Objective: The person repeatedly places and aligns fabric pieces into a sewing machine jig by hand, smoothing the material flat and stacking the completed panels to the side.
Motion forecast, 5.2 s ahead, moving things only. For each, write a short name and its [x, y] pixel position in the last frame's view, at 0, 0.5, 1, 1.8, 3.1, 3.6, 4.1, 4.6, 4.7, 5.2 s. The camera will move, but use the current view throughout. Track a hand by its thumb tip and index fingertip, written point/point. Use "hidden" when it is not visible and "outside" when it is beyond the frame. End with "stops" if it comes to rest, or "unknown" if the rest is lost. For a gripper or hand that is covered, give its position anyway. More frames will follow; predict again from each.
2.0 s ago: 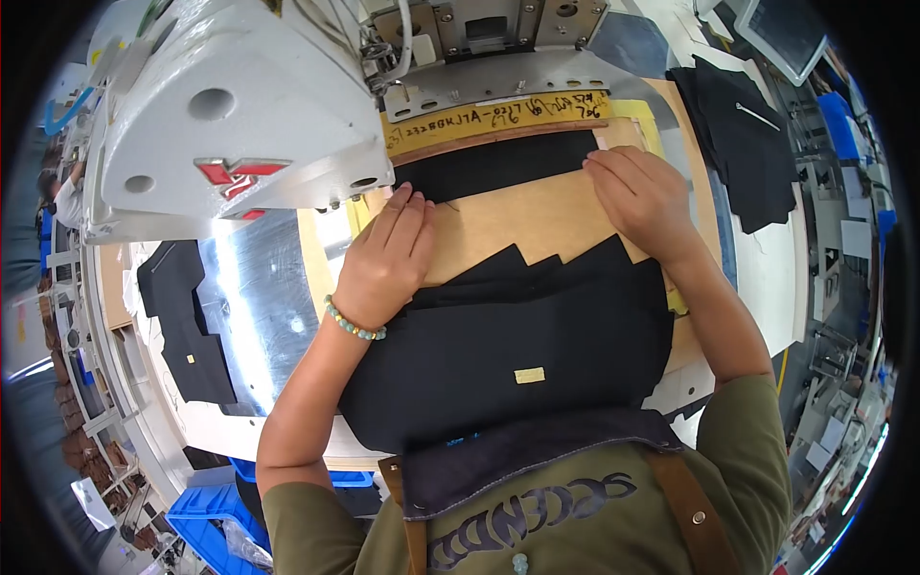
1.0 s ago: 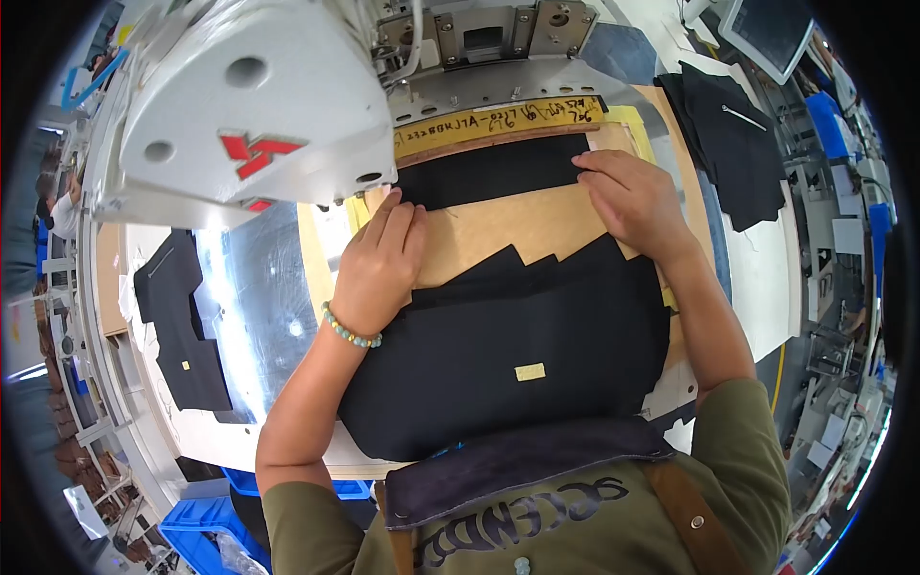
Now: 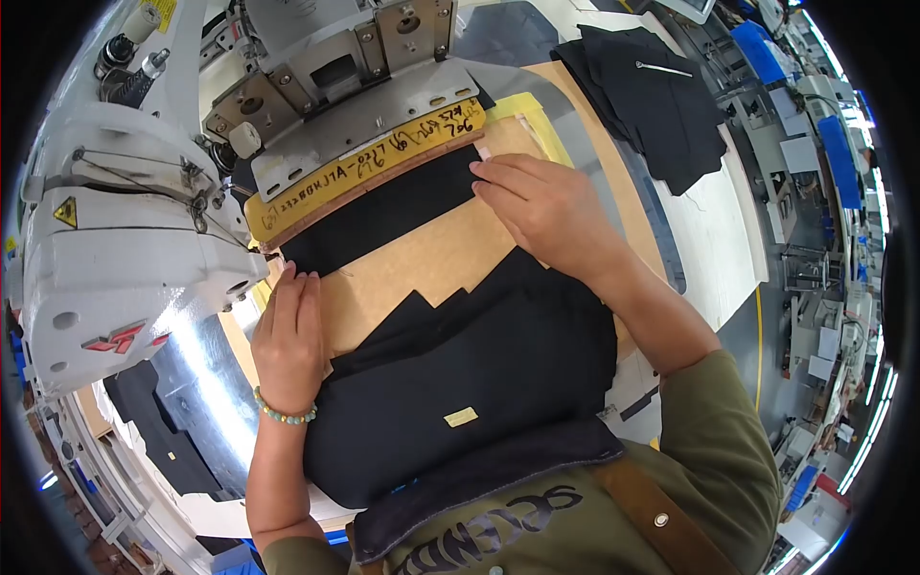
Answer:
narrow black fabric strip: [381, 213] [381, 212] [379, 218] [381, 219] [367, 237] [367, 237] hidden hidden hidden hidden
black fabric panel with yellow sticker: [453, 402] [453, 402] [453, 402] [453, 402] [448, 401] [435, 333] [399, 281] [400, 276] stops
right hand: [496, 200]/[485, 186] [494, 195]/[484, 182] [493, 194]/[487, 184] [491, 194]/[483, 186] [476, 363]/[461, 342] [423, 260]/[426, 251] [378, 202]/[387, 190] [385, 195]/[382, 187] stops

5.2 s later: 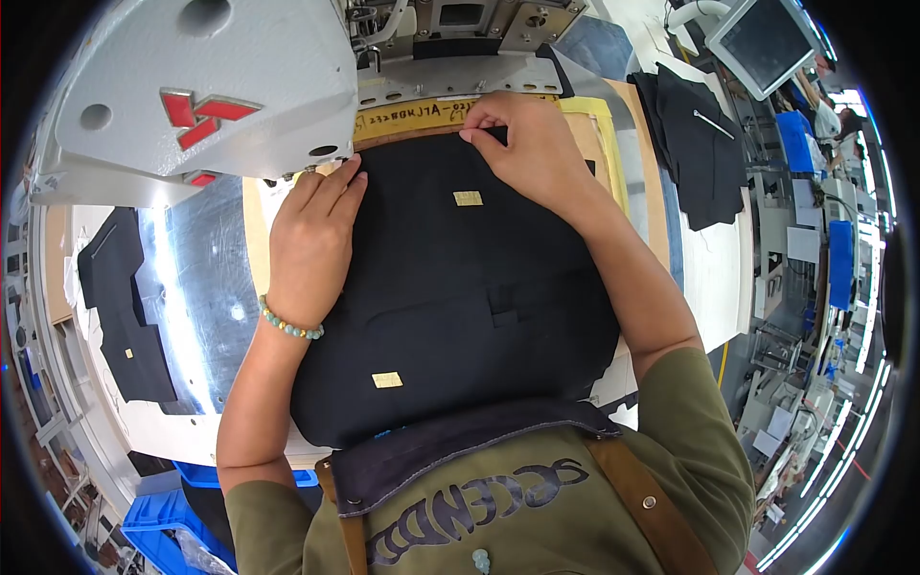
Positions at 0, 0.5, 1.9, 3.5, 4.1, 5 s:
left hand: [341, 206]/[356, 177] [429, 201]/[448, 158] [399, 209]/[411, 166] [338, 207]/[349, 183] [342, 226]/[376, 180] [338, 225]/[379, 176]
right hand: [472, 133]/[472, 126] [472, 133]/[477, 127] [483, 182]/[462, 160] [490, 189]/[466, 161] stops

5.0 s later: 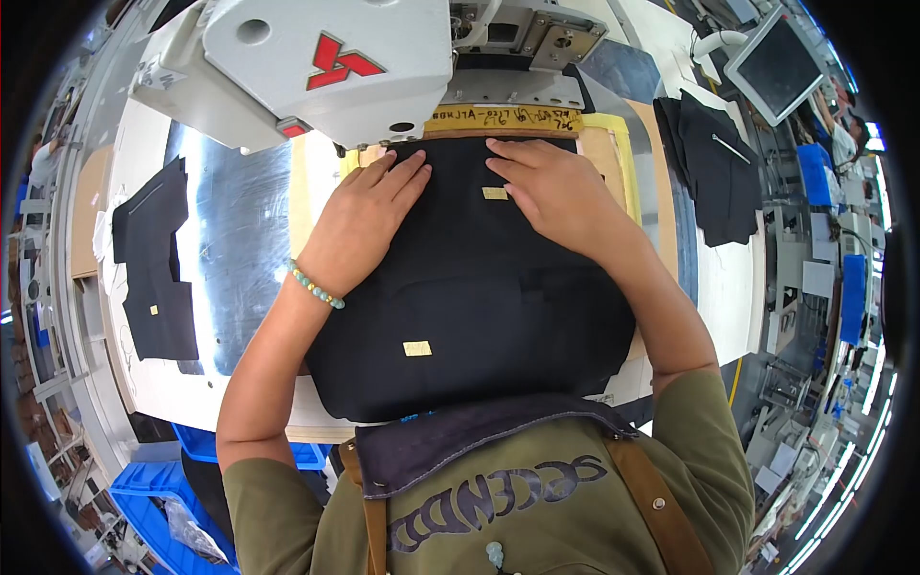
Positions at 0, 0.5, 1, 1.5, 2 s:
left hand: [382, 203]/[423, 165] [431, 207]/[470, 169] [444, 205]/[470, 169] [447, 201]/[468, 165] [445, 204]/[462, 165]
right hand: [517, 188]/[498, 163] [512, 192]/[493, 166] [502, 195]/[488, 169] [497, 192]/[488, 160] [550, 195]/[539, 166]

